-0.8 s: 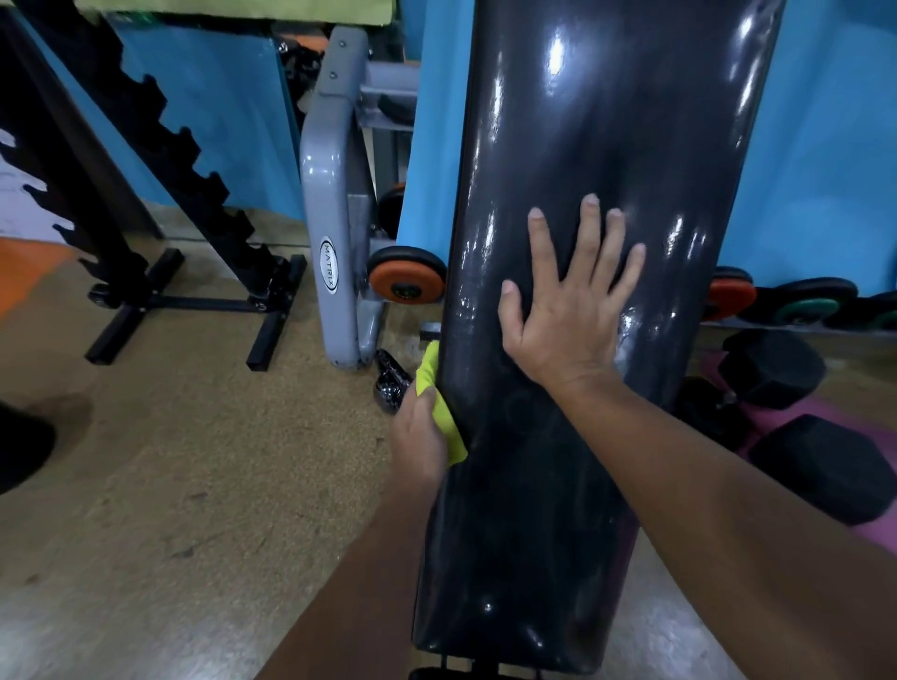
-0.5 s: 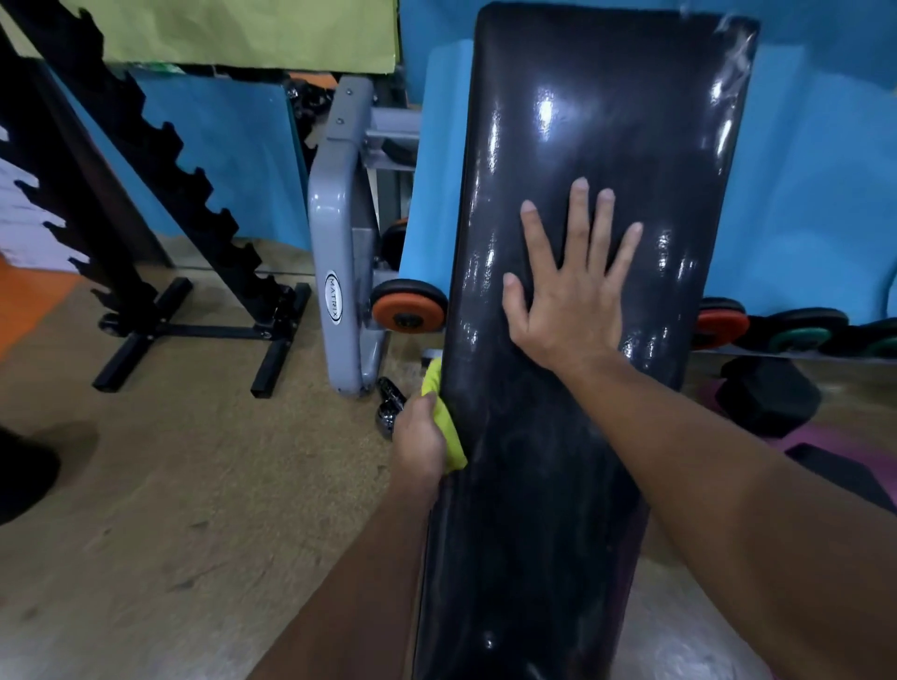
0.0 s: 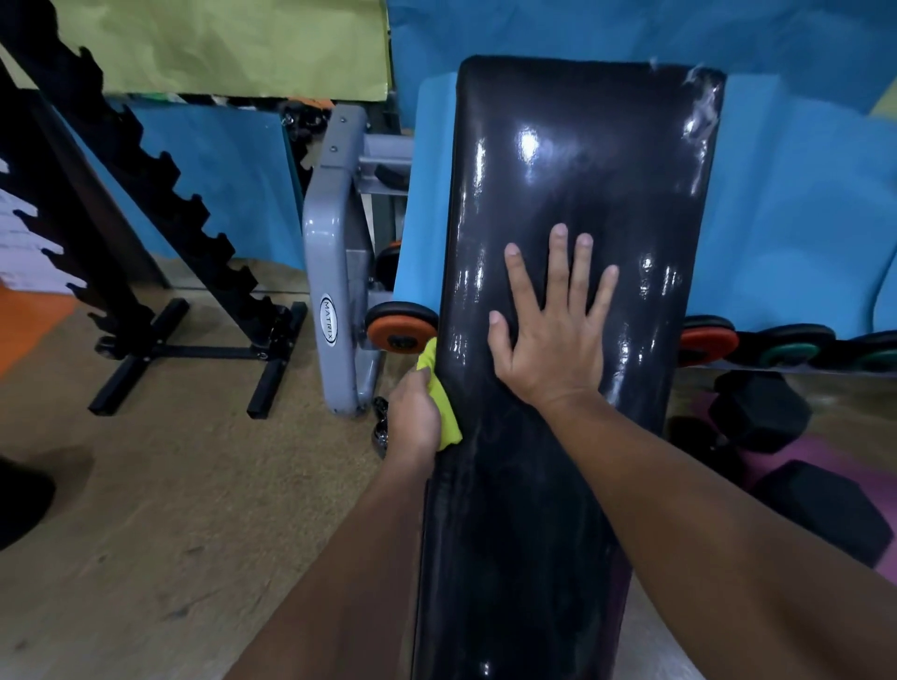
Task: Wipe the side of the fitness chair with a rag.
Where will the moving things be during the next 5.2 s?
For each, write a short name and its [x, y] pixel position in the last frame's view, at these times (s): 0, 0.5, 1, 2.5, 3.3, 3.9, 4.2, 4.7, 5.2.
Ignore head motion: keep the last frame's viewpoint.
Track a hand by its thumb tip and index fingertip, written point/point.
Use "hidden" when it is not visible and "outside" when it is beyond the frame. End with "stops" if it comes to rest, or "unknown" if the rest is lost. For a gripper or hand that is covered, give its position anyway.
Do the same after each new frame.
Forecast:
yellow-green rag: [439, 395] [448, 330] [453, 279] [453, 76] [680, 54] [791, 111] [774, 237] [765, 424] outside
left hand: [424, 366]/[442, 373] [438, 296]/[455, 315] [435, 253]/[452, 253] [458, 63]/[456, 91] [690, 61]/[690, 58] [781, 69]/[811, 93] [786, 225]/[787, 231] [765, 389]/[769, 402] outside
right hand: [502, 309]/[522, 244] [504, 302]/[520, 240] [495, 251]/[510, 177] [537, 179]/[568, 107] [658, 151]/[694, 82] [788, 122]/[782, 122] [837, 183]/[823, 195] [789, 367]/[771, 384] outside

